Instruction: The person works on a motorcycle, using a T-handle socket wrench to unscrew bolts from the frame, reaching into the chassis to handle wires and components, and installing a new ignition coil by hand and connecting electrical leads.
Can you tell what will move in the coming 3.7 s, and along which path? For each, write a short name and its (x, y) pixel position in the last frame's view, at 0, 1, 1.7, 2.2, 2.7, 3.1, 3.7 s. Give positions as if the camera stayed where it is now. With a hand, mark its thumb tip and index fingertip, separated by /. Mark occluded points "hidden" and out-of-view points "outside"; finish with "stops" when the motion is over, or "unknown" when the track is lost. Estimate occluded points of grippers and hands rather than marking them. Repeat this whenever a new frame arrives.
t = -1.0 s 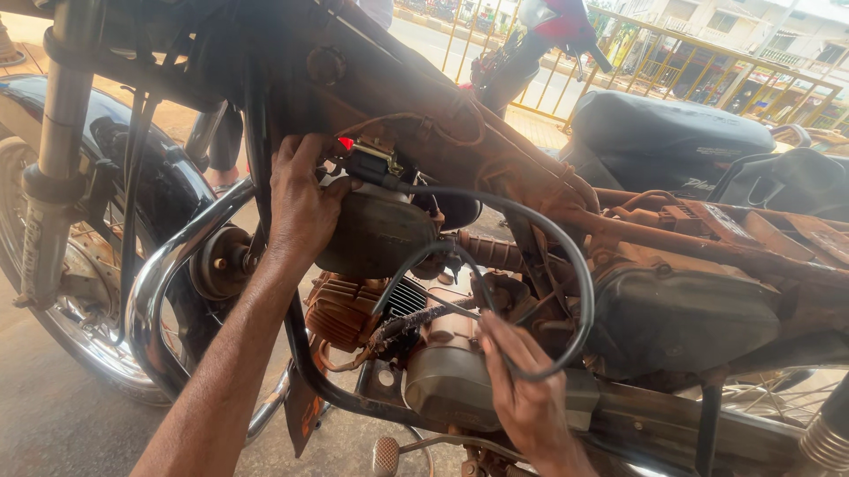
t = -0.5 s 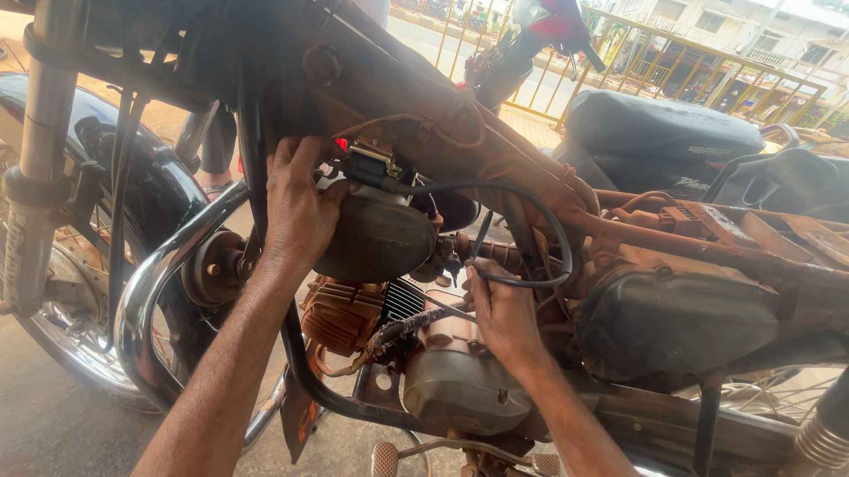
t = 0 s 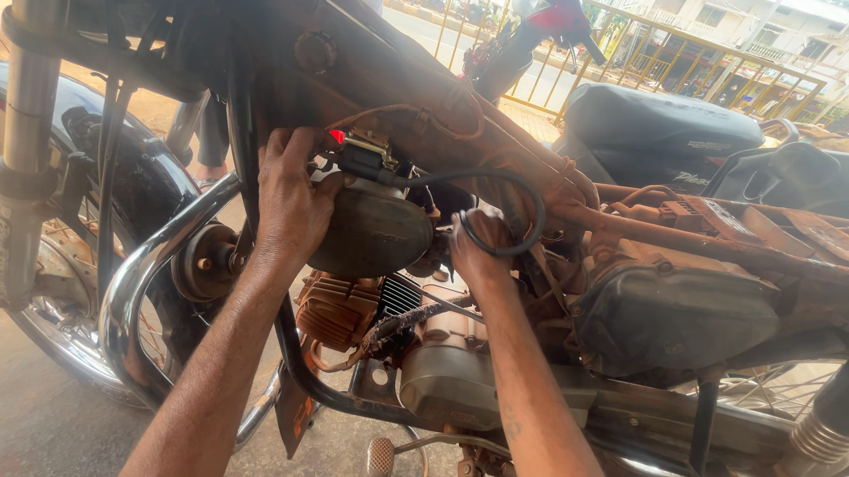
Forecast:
black ignition coil cable: (537, 212) (551, 187) (542, 176) (503, 217) (465, 214) (471, 180) (518, 171)
right hand: (454, 211)/(461, 226) (460, 238)/(465, 224) (533, 211)/(562, 182) (464, 264)/(481, 253) (468, 246)/(476, 231) (461, 218)/(475, 216) (451, 226)/(464, 235)

